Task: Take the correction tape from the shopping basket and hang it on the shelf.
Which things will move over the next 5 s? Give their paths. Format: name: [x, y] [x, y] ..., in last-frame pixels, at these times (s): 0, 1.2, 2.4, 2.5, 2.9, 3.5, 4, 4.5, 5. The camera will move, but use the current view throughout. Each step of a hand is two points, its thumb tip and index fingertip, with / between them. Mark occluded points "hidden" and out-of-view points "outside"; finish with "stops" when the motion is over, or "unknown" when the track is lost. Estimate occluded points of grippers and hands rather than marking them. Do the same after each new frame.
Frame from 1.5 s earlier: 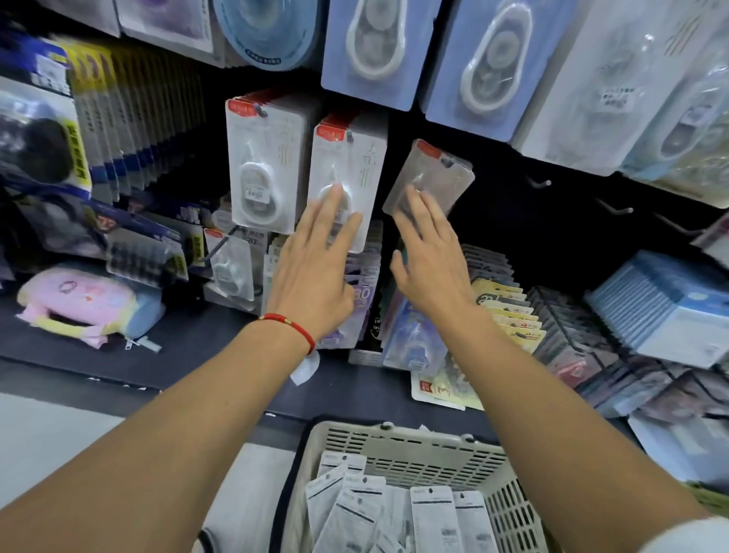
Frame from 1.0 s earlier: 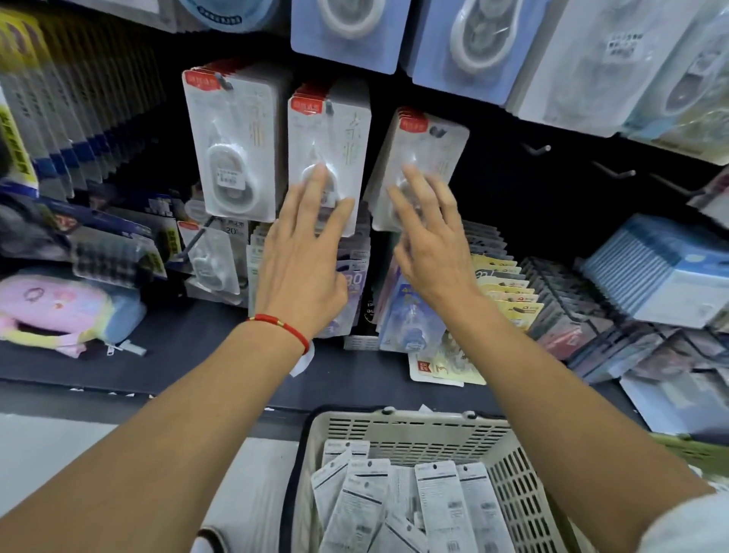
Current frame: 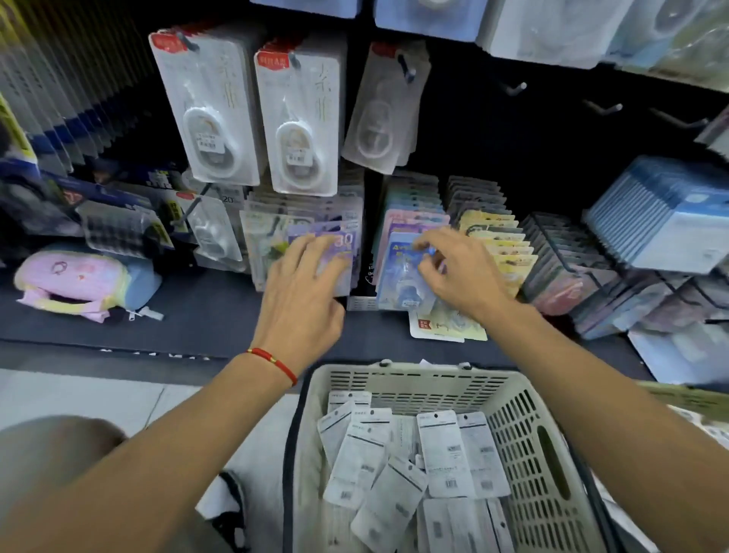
white correction tape pack: [444, 454] [444, 454] [444, 454] [444, 454] [436, 450] [438, 412] [420, 301] [421, 147] [414, 149]
white correction tape pack: hidden hidden [394, 461] [395, 459] [370, 464] [378, 435] [369, 317] [299, 166] [290, 160]
white correction tape pack: hidden hidden hidden hidden [351, 440] [350, 414] [341, 295] [259, 134] [245, 129]
white correction tape pack: hidden hidden [362, 433] [364, 432] [331, 438] [332, 415] [319, 300] [227, 117] [209, 113]
left hand: [321, 304]/[339, 267] [401, 470]/[385, 416] [386, 478]/[375, 423] [393, 477]/[376, 424] [375, 475]/[350, 431] [385, 438]/[355, 406] [394, 335]/[353, 288] [311, 181]/[236, 93] [299, 180]/[225, 109]
right hand: [426, 256]/[416, 244] [395, 417]/[390, 405] [400, 428]/[402, 429] [396, 429]/[401, 425] [424, 485]/[445, 439] [464, 437]/[449, 423] [421, 309]/[416, 289] [425, 156]/[425, 141] [419, 150]/[414, 143]

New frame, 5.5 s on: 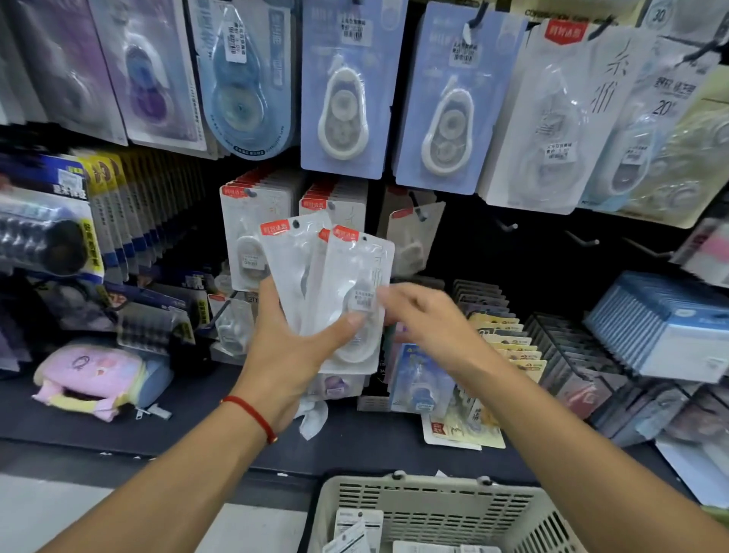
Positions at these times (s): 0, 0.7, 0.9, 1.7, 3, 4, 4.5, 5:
white correction tape pack: [353, 299] [426, 273] [416, 264] hidden hidden hidden hidden hidden
white correction tape pack: [318, 279] [324, 295] [335, 299] [425, 272] hidden hidden hidden hidden
white correction tape pack: [289, 268] [277, 262] [287, 264] [320, 281] [417, 276] [404, 223] [409, 243] [409, 243]
left hand: [364, 319]/[312, 265] [332, 297]/[291, 257] [345, 301]/[304, 262] [335, 315]/[316, 270] [376, 338]/[380, 287] [333, 334]/[345, 275] [342, 415]/[359, 378] outside/[360, 543]
right hand: [374, 290]/[368, 296] [426, 273]/[434, 253] [418, 268]/[434, 258] [431, 268]/[443, 252] [433, 271]/[431, 262] [395, 279]/[386, 240] [450, 362]/[437, 359] outside

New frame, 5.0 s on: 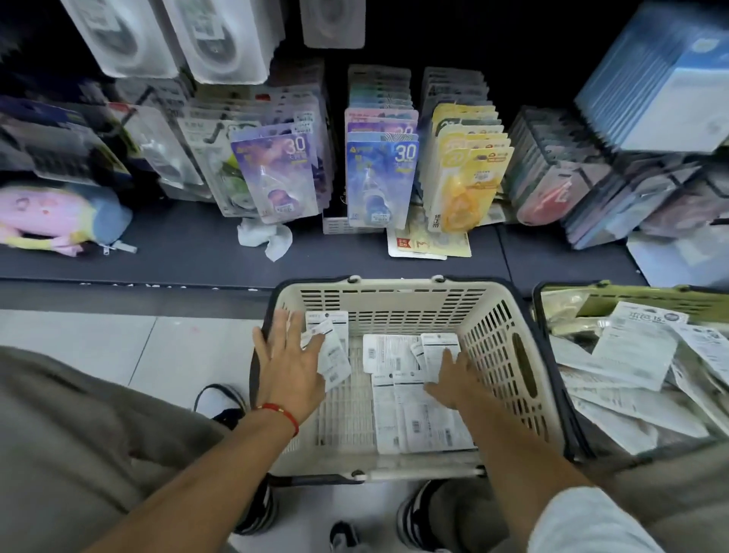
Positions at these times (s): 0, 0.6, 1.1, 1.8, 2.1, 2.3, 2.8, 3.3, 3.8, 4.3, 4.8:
white correction tape pack: hidden hidden hidden hidden hidden [391, 398] [392, 381] [354, 302] [347, 113] outside outside
white correction tape pack: hidden hidden [440, 414] [421, 362] [354, 362] [339, 364] [334, 374] [326, 297] [293, 123] [178, 24] [162, 33]
white correction tape pack: [441, 356] [424, 359] [363, 352] [337, 388] [320, 360] [301, 358] [301, 356] [279, 300] [179, 45] outside outside
left hand: [315, 371]/[320, 332] [337, 389]/[346, 360] [374, 354]/[371, 340] [345, 379]/[340, 370] [351, 350]/[357, 355] [352, 366]/[332, 356] [343, 375]/[321, 356] [350, 309]/[315, 287] [328, 142]/[280, 99] [197, 24]/outside [178, 29]/outside
right hand: [427, 382]/[454, 349] [425, 381]/[426, 349] [378, 345]/[372, 337] [424, 352]/[423, 358] [369, 383]/[365, 353] [395, 350]/[399, 343] [401, 386]/[411, 383] [365, 300]/[367, 274] [335, 118]/[353, 109] outside outside/[353, 0]

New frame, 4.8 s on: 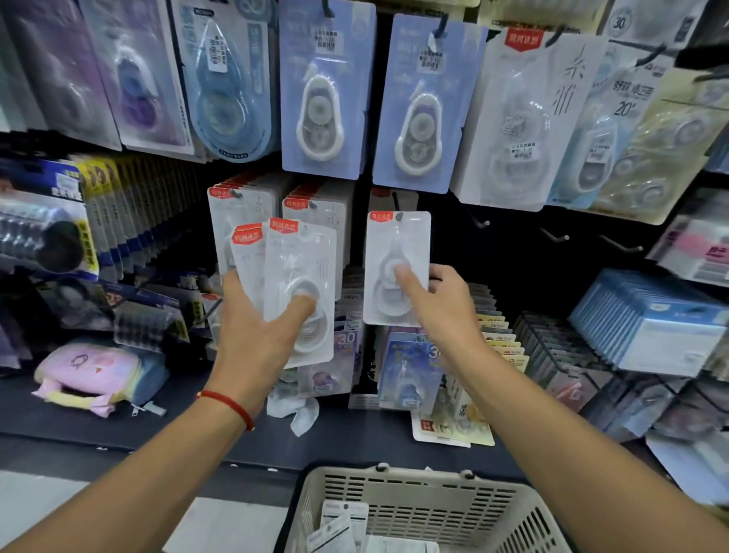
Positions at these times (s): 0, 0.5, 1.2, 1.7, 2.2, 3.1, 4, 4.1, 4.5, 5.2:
white correction tape pack: [300, 292] [335, 303] [398, 267] [391, 250] [388, 232] [389, 201] hidden hidden hidden hidden
white correction tape pack: [249, 265] [284, 286] [298, 301] [286, 297] [281, 292] [397, 273] [409, 241] [409, 241] hidden hidden
white correction tape pack: hidden hidden hidden hidden hidden [314, 299] [363, 284] [380, 279] [394, 270] [381, 239]
left hand: [310, 290]/[271, 260] [342, 303]/[313, 274] [312, 291]/[290, 266] [306, 291]/[278, 266] [305, 295]/[281, 269] [329, 312]/[314, 278] [351, 321]/[331, 270] [353, 324]/[338, 271] [373, 328]/[362, 272] [325, 338]/[331, 276]
right hand: [398, 262]/[413, 265] [344, 327]/[360, 312] [401, 281]/[420, 268] [394, 307]/[404, 267] [388, 284]/[376, 242] [408, 273]/[416, 270] [367, 304]/[379, 290] [381, 294]/[393, 284] [399, 272]/[413, 262] [390, 295]/[380, 250]

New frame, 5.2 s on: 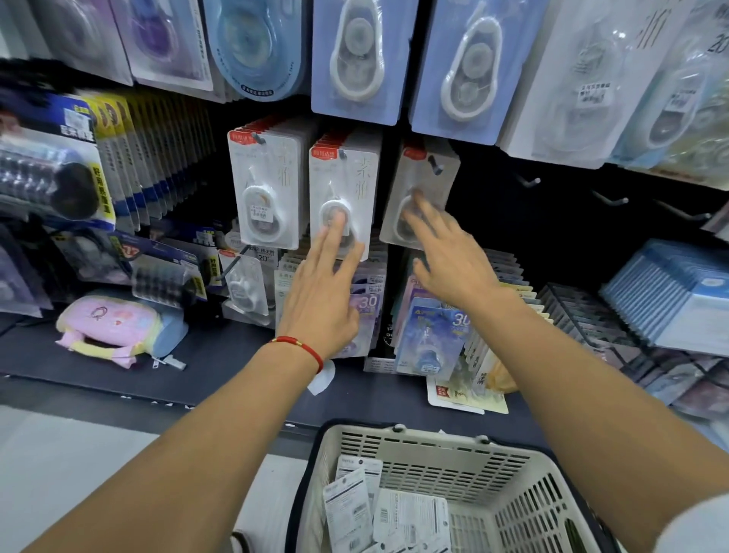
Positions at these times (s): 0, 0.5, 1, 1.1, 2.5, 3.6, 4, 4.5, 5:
white correction tape pack: [418, 194] [416, 172] stops
white correction tape pack: hidden [415, 518] [415, 518] [415, 518] [415, 518] [466, 501] [445, 444] [447, 261] [447, 229]
white correction tape pack: hidden outside outside outside [392, 537] [376, 504] [399, 435] [391, 255] [317, 220]
white correction tape pack: hidden outside outside outside [378, 520] [353, 475] [371, 412] [355, 232] [275, 201]
left hand: [350, 299]/[359, 235] [310, 490]/[333, 441] [336, 546]/[330, 483] [333, 545]/[329, 483] [401, 517]/[393, 517] [390, 521]/[374, 485] [441, 477]/[418, 425] [415, 272]/[401, 251] [332, 237]/[314, 205]
right hand: [418, 258]/[410, 209] [409, 433]/[408, 439] outside/[448, 548] outside [391, 546]/[395, 550] [479, 473]/[471, 471] [432, 378]/[446, 377] [459, 265]/[454, 268] [460, 215]/[454, 226]

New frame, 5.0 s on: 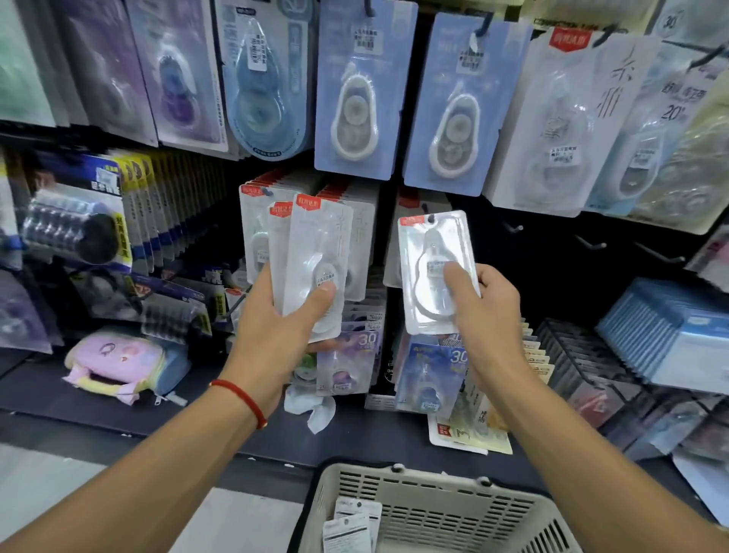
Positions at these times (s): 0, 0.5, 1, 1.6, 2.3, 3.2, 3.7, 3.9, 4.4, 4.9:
white correction tape pack: [439, 273] [420, 251] [420, 251] hidden hidden hidden hidden hidden hidden hidden
white correction tape pack: [318, 268] [356, 289] [437, 277] [422, 255] hidden hidden hidden hidden hidden hidden
white correction tape pack: [280, 251] [314, 272] [342, 284] [358, 282] [425, 270] [415, 276] stops
pair of white correction tape packs: [351, 528] [351, 528] [351, 528] [351, 528] [351, 528] [351, 528] outside outside [374, 496] [386, 354]
left hand: [331, 283]/[315, 253] [369, 298]/[354, 280] [360, 301]/[352, 276] [365, 302]/[350, 285] [394, 320]/[386, 277] [333, 406]/[340, 367] outside/[294, 524] outside/[293, 526] [368, 529]/[366, 502] [404, 368]/[391, 336]
right hand: [450, 260]/[445, 270] [431, 275]/[428, 290] [444, 283]/[438, 275] [422, 279]/[424, 279] [433, 260]/[436, 268] [410, 393]/[403, 388] outside/[379, 535] outside/[365, 541] [369, 515]/[379, 484] [393, 352]/[412, 330]

